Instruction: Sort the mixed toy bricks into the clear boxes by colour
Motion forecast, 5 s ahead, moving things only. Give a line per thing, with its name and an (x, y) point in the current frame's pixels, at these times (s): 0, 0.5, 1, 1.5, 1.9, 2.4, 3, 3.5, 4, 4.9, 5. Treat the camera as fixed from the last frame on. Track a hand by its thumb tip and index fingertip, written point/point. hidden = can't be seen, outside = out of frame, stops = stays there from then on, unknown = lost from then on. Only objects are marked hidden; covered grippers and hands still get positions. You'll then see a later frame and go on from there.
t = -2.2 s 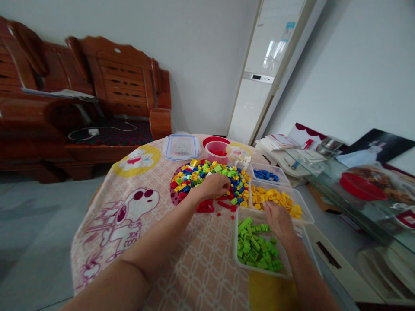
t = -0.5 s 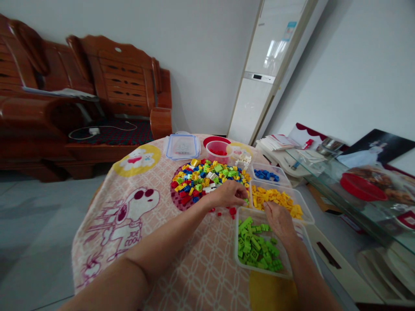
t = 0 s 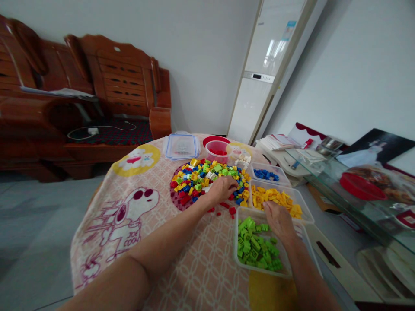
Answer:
left hand: (234, 189)/(238, 189) (236, 198)/(238, 199) (238, 199)/(238, 201) (239, 193)/(240, 192) (254, 210)/(259, 208) (219, 185)/(222, 185) (223, 187)/(225, 186) (241, 196)/(245, 195) (246, 201)/(251, 200) (226, 189)/(228, 186) (227, 189)/(229, 186)

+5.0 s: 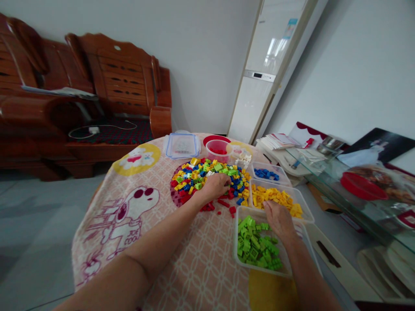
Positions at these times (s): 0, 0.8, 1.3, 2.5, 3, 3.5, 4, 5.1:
left hand: (227, 188)/(229, 185) (251, 209)/(256, 207) (222, 188)/(222, 186) (251, 213)/(253, 214) (225, 180)/(226, 180) (218, 187)/(221, 188) (217, 180)/(219, 182) (225, 185)/(227, 185)

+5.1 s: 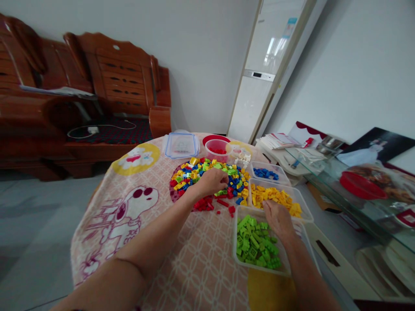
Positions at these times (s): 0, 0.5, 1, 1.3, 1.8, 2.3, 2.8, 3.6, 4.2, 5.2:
small green toy brick: (221, 193) (232, 195) (243, 198) hidden hidden hidden hidden hidden hidden hidden
left hand: (224, 184)/(227, 185) (221, 190)/(224, 190) (238, 198)/(244, 199) (250, 210)/(255, 212) (220, 182)/(224, 183) (213, 187)/(218, 188) (216, 186)/(217, 189) (222, 191)/(225, 193) (248, 212)/(253, 216) (229, 196)/(231, 194)

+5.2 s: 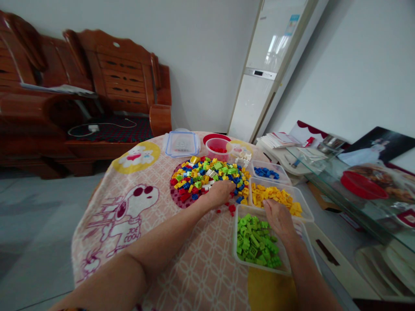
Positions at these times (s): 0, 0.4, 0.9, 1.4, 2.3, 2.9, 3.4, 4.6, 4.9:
round red toy brick: hidden hidden (238, 192) (254, 211) (250, 219) stops
left hand: (229, 195)/(231, 193) (231, 195)/(232, 195) (239, 196)/(241, 195) (256, 221)/(260, 217) (221, 195)/(222, 196) (218, 197)/(222, 195) (217, 195)/(221, 195) (214, 190)/(216, 192) (213, 192)/(216, 194)

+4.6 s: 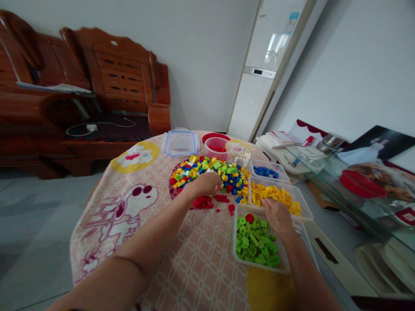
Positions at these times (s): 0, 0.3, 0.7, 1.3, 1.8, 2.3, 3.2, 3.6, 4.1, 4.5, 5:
small yellow toy brick: hidden hidden hidden hidden hidden hidden (243, 201) (243, 201) (243, 201) (243, 197) (238, 191)
left hand: (213, 189)/(216, 192) (212, 192)/(216, 193) (212, 191)/(216, 193) (224, 195)/(230, 195) (249, 221)/(253, 220) (254, 220)/(249, 218) (220, 183)/(220, 186) (223, 152)/(223, 150) (240, 187)/(241, 187) (242, 200)/(242, 200) (239, 196)/(240, 196)

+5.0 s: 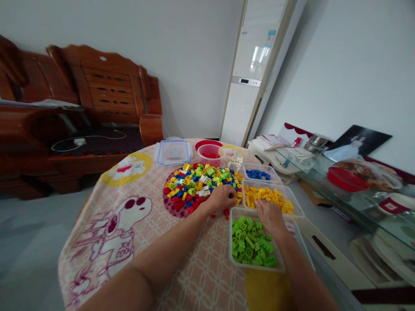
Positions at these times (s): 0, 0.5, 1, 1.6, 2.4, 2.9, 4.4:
left hand: (234, 200)/(234, 200) (245, 193)/(248, 187) (239, 199)/(242, 191) (240, 206)/(242, 204) (242, 195)/(246, 189) (232, 206)/(236, 208) (231, 199)/(230, 200)

